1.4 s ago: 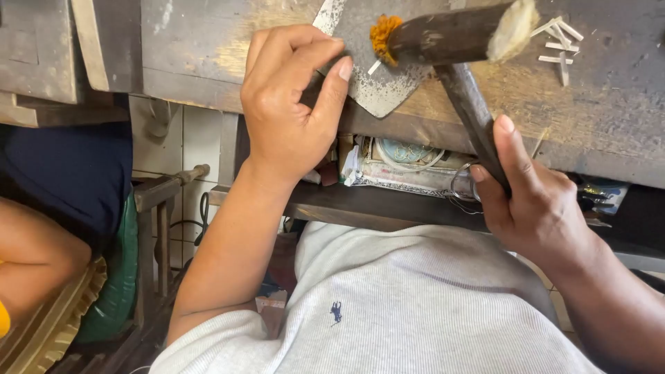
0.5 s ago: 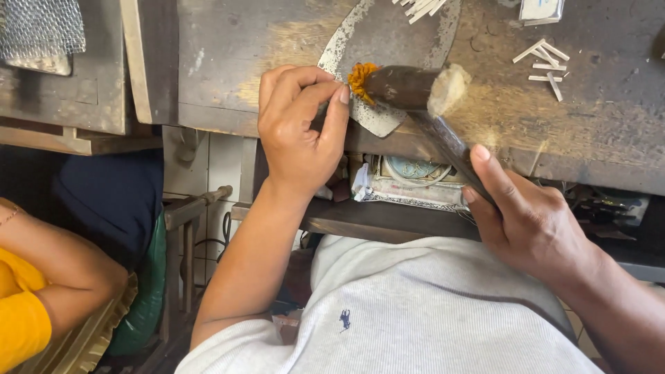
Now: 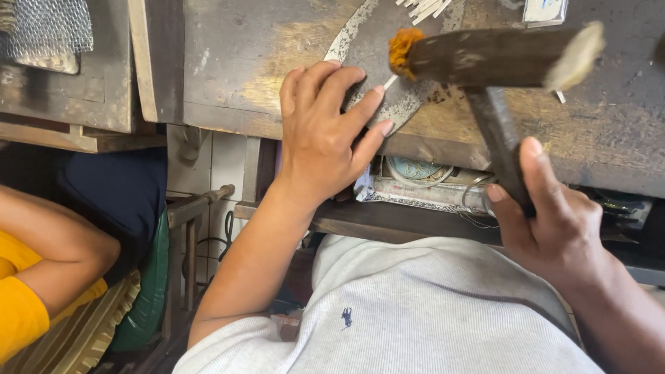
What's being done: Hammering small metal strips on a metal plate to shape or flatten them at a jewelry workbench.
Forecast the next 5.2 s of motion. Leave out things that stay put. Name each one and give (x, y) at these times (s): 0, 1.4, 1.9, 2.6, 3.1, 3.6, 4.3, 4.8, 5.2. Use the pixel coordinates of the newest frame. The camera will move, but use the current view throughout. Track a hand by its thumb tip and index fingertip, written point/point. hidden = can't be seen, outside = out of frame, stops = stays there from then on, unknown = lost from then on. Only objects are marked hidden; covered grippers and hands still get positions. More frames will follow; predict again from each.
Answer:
wooden-handled hammer with orange wrap: (486, 102) (451, 41) (450, 24) (469, 74) (469, 68) (455, 68) (419, 179) (537, 105) (551, 55)
small silver strip: (390, 82) (398, 135) (392, 104) (385, 65) (388, 62) (384, 68) (435, 167) (476, 245) (473, 217)
left hand: (389, 115)/(377, 96) (383, 135)/(386, 130) (374, 125)/(371, 132) (369, 66)/(359, 79) (369, 65)/(357, 79) (368, 69)/(360, 82) (439, 210)/(439, 210) (460, 240)/(461, 238) (462, 217)/(457, 217)
right hand: (500, 187)/(533, 148) (415, 126)/(483, 8) (437, 116)/(495, 24) (503, 171)/(523, 128) (499, 168)/(519, 122) (492, 168)/(508, 119) (451, 220)/(459, 200) (489, 234)/(577, 183) (481, 210)/(571, 133)

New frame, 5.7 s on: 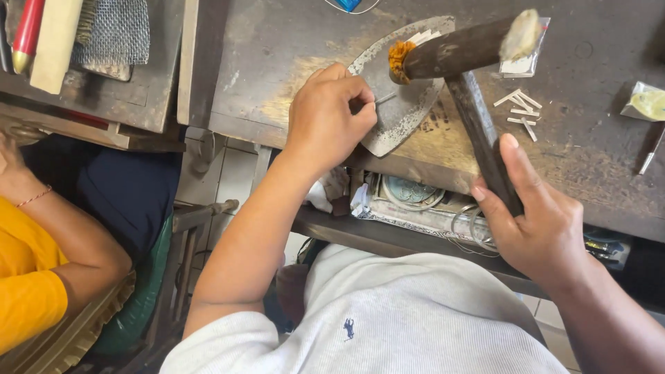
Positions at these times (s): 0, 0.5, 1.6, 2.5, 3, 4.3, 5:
wooden-handled hammer with orange wrap: (465, 91) (462, 96) (468, 102) (436, 121) (450, 117) (626, 66) (613, 59)
left hand: (363, 108)/(368, 112) (367, 95)/(359, 109) (360, 96)/(370, 94) (347, 74)/(361, 73) (360, 73)/(361, 67) (400, 46)/(397, 57) (376, 194)/(372, 189)
right hand: (486, 185)/(515, 143) (487, 180)/(513, 144) (488, 189)/(513, 150) (462, 196)/(477, 158) (472, 195)/(492, 158) (564, 171)/(641, 116) (562, 178)/(630, 121)

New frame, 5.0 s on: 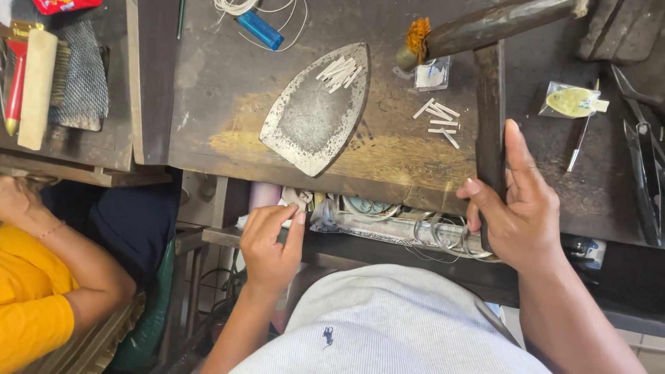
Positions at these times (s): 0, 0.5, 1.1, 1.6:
wooden-handled hammer with orange wrap: (489, 73) (451, 72) (438, 65) (425, 65)
left hand: (299, 214)/(297, 209) (299, 217)/(299, 224) (303, 213)/(304, 220) (304, 212)/(304, 221)
right hand: (471, 185)/(514, 128) (458, 184)/(491, 107) (410, 177)/(408, 171) (413, 180)/(411, 172)

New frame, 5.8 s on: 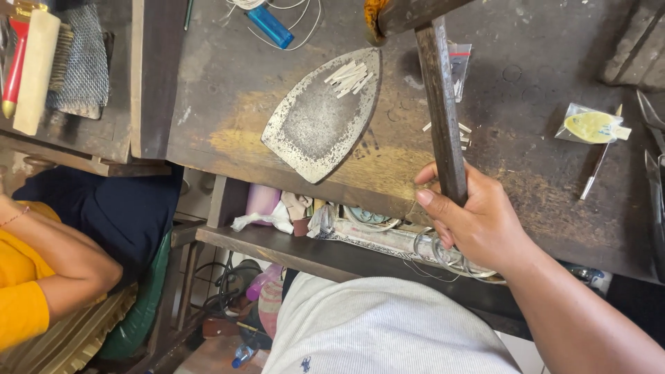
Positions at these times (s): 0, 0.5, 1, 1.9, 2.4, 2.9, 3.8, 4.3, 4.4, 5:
wooden-handled hammer with orange wrap: (433, 52) (437, 50) (483, 60) (546, 82) (542, 80) (550, 61) (566, 19) (566, 18) (563, 19) (562, 15)
left hand: (28, 230)/(11, 249) (180, 289)/(175, 276) (271, 291)/(267, 311) (427, 129)/(436, 136) (430, 126)/(434, 128) (427, 113)/(434, 124) (430, 115)/(430, 123) (430, 115)/(431, 121) (434, 115)/(435, 121) (435, 108)/(430, 116)
right hand: (420, 194)/(422, 186) (422, 195)/(423, 186) (436, 199)/(433, 184) (469, 166)/(467, 156) (467, 165)/(465, 156) (466, 165)/(463, 154) stops

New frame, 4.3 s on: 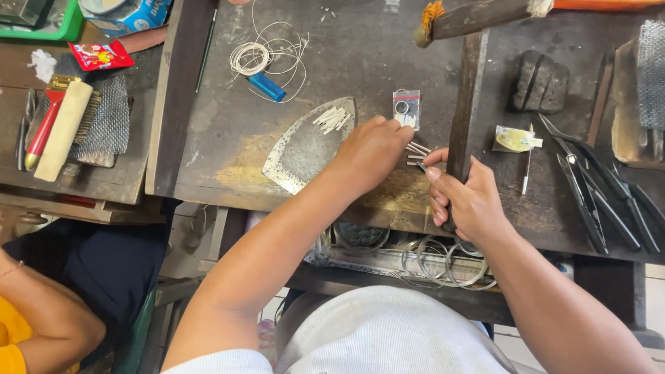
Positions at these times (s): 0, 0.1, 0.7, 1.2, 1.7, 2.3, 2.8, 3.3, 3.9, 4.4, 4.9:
wooden-handled hammer with orange wrap: (471, 64) (469, 65) (469, 63) (469, 65) (463, 87) (463, 92) (465, 95) (471, 94) (474, 99) (469, 107) (458, 127)
left hand: (397, 141)/(398, 145) (399, 140)/(401, 145) (400, 136)/(396, 142) (403, 136)/(403, 141) (378, 137)/(382, 137) (383, 133)/(394, 127) (393, 141)/(394, 145) (399, 145)/(410, 139) (407, 156)/(401, 159) (319, 129)/(327, 128) (253, 113)/(251, 114)
right hand: (428, 172)/(425, 162) (427, 172)/(424, 162) (427, 171)/(423, 162) (425, 171)/(423, 162) (425, 172)/(423, 166) (427, 171)/(424, 166) (428, 172)/(426, 164) (430, 169)/(428, 160) (434, 169)/(432, 160) (430, 171)/(427, 165) (416, 198)/(415, 176)

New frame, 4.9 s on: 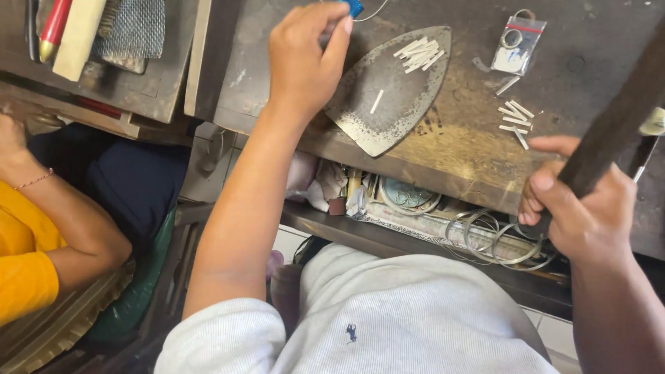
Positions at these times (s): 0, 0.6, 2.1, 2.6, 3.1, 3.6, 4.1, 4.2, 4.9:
wooden-handled hammer with orange wrap: (639, 88) (463, 126) (428, 150) (496, 129) (501, 127) (467, 118) (449, 116) (462, 114) (439, 117)
small silver strip: (376, 101) (376, 101) (376, 101) (361, 73) (384, 74) (382, 88) stops
left hand: (342, 22)/(339, 23) outside/(336, 18) (346, 6)/(324, 25) (361, 82)/(345, 59) (374, 73)/(363, 79) (367, 33)/(350, 57) stops
right hand: (535, 172)/(534, 143) (456, 217)/(488, 178) (443, 219)/(463, 186) (474, 221)/(511, 188) (479, 221)/(519, 187) (467, 211)/(496, 177) (455, 206)/(479, 170) (457, 205)/(484, 172) (449, 204)/(470, 169)

